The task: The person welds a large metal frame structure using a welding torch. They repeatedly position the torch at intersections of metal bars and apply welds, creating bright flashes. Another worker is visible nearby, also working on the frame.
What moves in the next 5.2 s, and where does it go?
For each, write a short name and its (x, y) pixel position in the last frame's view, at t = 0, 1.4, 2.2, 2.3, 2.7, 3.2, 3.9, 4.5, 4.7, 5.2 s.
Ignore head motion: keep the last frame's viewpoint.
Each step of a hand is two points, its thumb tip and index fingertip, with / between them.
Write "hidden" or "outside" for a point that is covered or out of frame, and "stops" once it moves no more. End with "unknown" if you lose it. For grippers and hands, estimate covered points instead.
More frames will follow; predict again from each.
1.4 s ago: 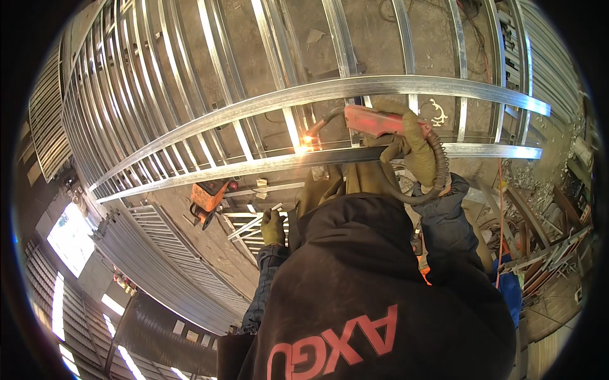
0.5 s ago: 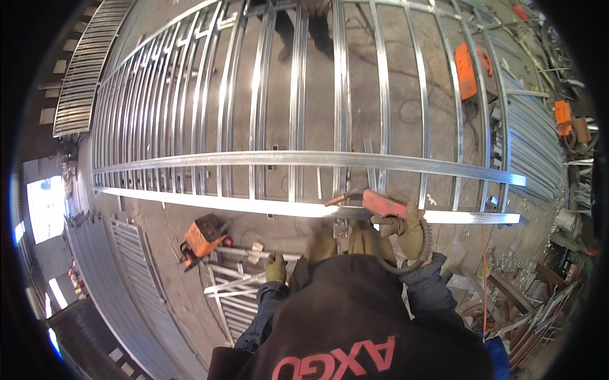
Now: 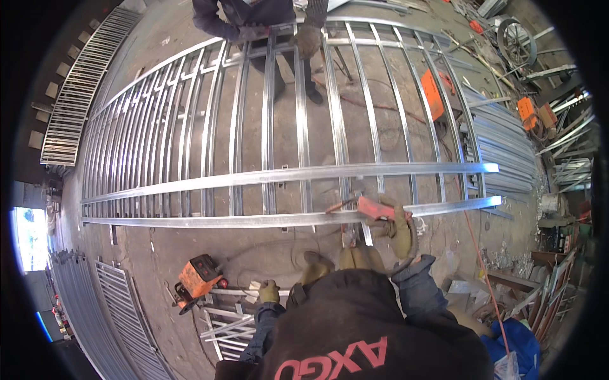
red welding torch: (375, 209) (349, 195) (349, 191) (348, 193) (347, 190) (357, 190) (341, 244) (315, 238) (322, 221) (312, 203)
left hand: (271, 279)/(274, 281) (283, 295)/(285, 299) (284, 301)/(281, 303) (284, 301)/(281, 302) (284, 300)/(284, 302) (281, 304)/(284, 309) (260, 292)/(264, 293) (261, 307)/(260, 309) (263, 307)/(258, 306) (257, 293)/(260, 296)
right hand: (400, 204)/(381, 197) (369, 185)/(351, 188) (366, 181)/(348, 184) (366, 182)/(349, 188) (367, 177)/(349, 182) (384, 179)/(362, 183) (372, 242)/(349, 233) (341, 243)/(324, 223) (347, 223)/(332, 206) (333, 191)/(318, 190)

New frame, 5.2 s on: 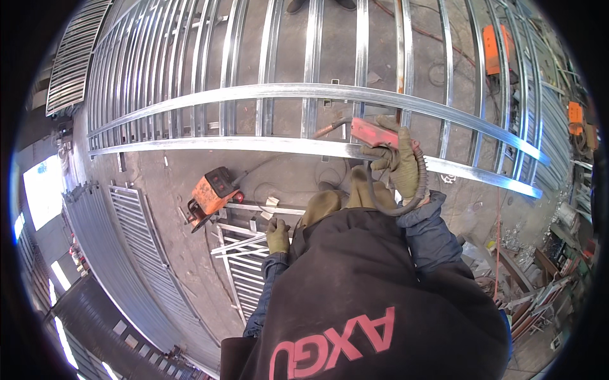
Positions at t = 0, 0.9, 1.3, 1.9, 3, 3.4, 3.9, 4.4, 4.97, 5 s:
red welding torch: (373, 134) (366, 127) (365, 126) (361, 127) (375, 117) (369, 134) (320, 154) (312, 164) (314, 132) (314, 133)
left hand: (280, 218)/(282, 221) (279, 230)/(283, 233) (281, 230)/(283, 234) (282, 231)/(282, 231) (278, 231)/(282, 233) (271, 220)/(274, 220) (250, 205)/(252, 208) (243, 207)/(239, 204) (249, 221)/(253, 223) (250, 223)/(254, 225)
right hand: (405, 128)/(381, 119) (393, 120)/(371, 117) (387, 121)/(371, 116) (385, 130)/(373, 129) (410, 113)/(381, 109) (406, 131)/(377, 122) (357, 157)/(334, 139) (343, 181)/(330, 151) (347, 127)/(328, 120) (344, 124)/(325, 119)

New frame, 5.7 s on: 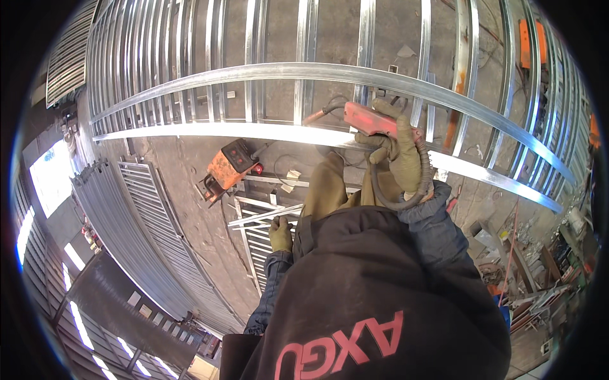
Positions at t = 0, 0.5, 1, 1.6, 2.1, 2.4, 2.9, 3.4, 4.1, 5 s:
red welding torch: (368, 120) (368, 116) (366, 113) (363, 112) (374, 110) (378, 119) (333, 122) (312, 123) (312, 115) (310, 109)
left hand: (283, 217)/(285, 217) (285, 221)/(287, 222) (284, 223)/(285, 222) (287, 223)/(283, 222) (286, 225)/(290, 227) (280, 216)/(283, 217) (258, 180)/(264, 182) (245, 175)/(248, 178) (270, 193)/(265, 189) (264, 199)/(268, 199)
right hand: (406, 117)/(377, 105) (401, 112)/(376, 103) (415, 111)/(374, 104) (402, 110)/(370, 109) (408, 108)/(382, 99) (418, 118)/(389, 103) (375, 122)/(347, 107) (344, 124)/(328, 109) (341, 107)/(317, 103) (337, 101)/(319, 99)

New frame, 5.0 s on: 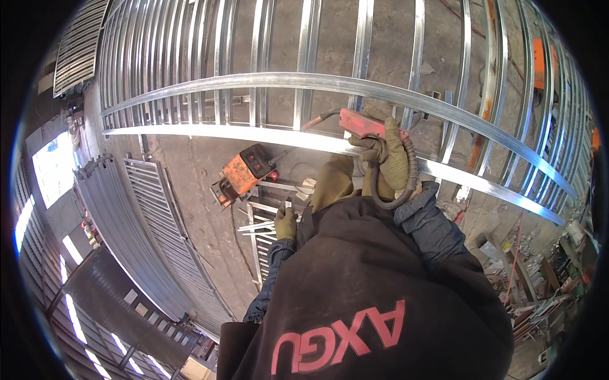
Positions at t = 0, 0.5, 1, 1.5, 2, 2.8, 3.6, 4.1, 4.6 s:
red welding torch: (362, 124) (362, 123) (361, 123) (359, 123) (360, 121) (360, 123) (322, 132) (300, 140) (305, 125)
left hand: (288, 207)/(292, 206) (289, 208)/(291, 210) (289, 208)/(289, 209) (287, 210)/(285, 209) (289, 211)/(291, 215) (291, 212)/(291, 211) (268, 179)/(273, 182) (258, 184)/(257, 181) (253, 187)/(258, 190)
right hand: (390, 121)/(368, 115) (393, 118)/(369, 111) (391, 120)/(369, 109) (387, 117)/(365, 109) (387, 117)/(364, 110) (390, 117)/(367, 109) (354, 135)/(337, 119) (324, 149)/(313, 127) (329, 123)/(316, 113)

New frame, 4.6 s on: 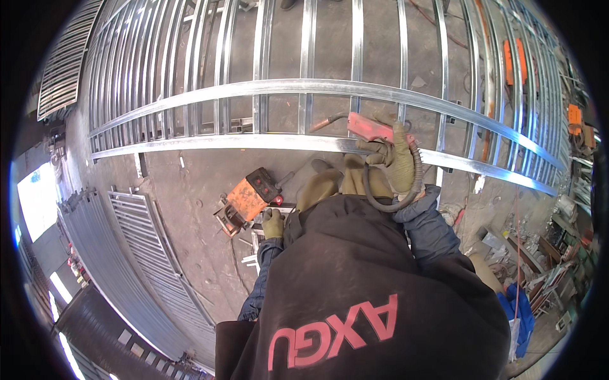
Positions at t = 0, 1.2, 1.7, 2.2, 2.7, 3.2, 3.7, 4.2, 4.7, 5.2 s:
red welding torch: (369, 128) (367, 116) (362, 117) (371, 112) (374, 103) (357, 99) (351, 103) (353, 102) (331, 103) (311, 126)
left hand: (274, 209)/(279, 212) (282, 211)/(280, 210) (283, 212)/(282, 212) (281, 215)/(281, 219) (281, 202)/(285, 204) (281, 190)/(283, 190) (282, 196)/(284, 196) (279, 201)/(281, 199) (271, 194)/(273, 194) (251, 187)/(254, 187)
right hand: (399, 125)/(376, 118) (390, 110)/(367, 113) (386, 110)/(363, 109) (401, 106)/(378, 102) (407, 97)/(379, 94) (387, 92)/(361, 86) (379, 93)/(353, 86) (384, 91)/(355, 86) (362, 99)/(341, 92) (336, 123)/(321, 112)

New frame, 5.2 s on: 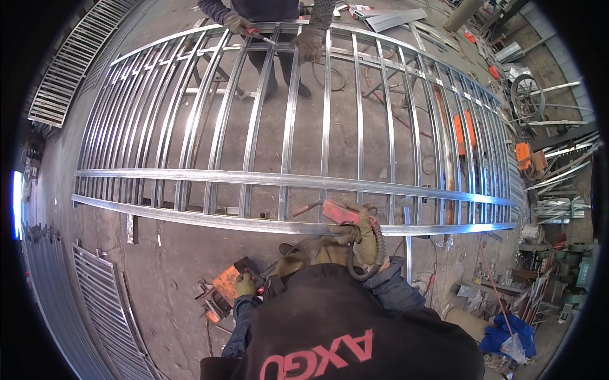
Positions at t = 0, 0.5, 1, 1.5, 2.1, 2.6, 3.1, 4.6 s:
red welding torch: (340, 213) (345, 202) (336, 203) (331, 206) (331, 206) (329, 208) (326, 209) (346, 180)
left hand: (245, 272)/(247, 272) (254, 281)/(252, 277) (259, 290)/(263, 294) (258, 293)/(261, 296) (259, 293)/(261, 297) (262, 291)/(259, 294) (260, 293)/(257, 296) (258, 270)/(261, 271)
right hand: (364, 209)/(344, 202) (372, 197)/(349, 191) (360, 195)/(341, 195) (354, 198)/(334, 199) (354, 198)/(334, 198) (351, 201)/(334, 201) (347, 203)/(332, 205) (368, 176)/(347, 179)

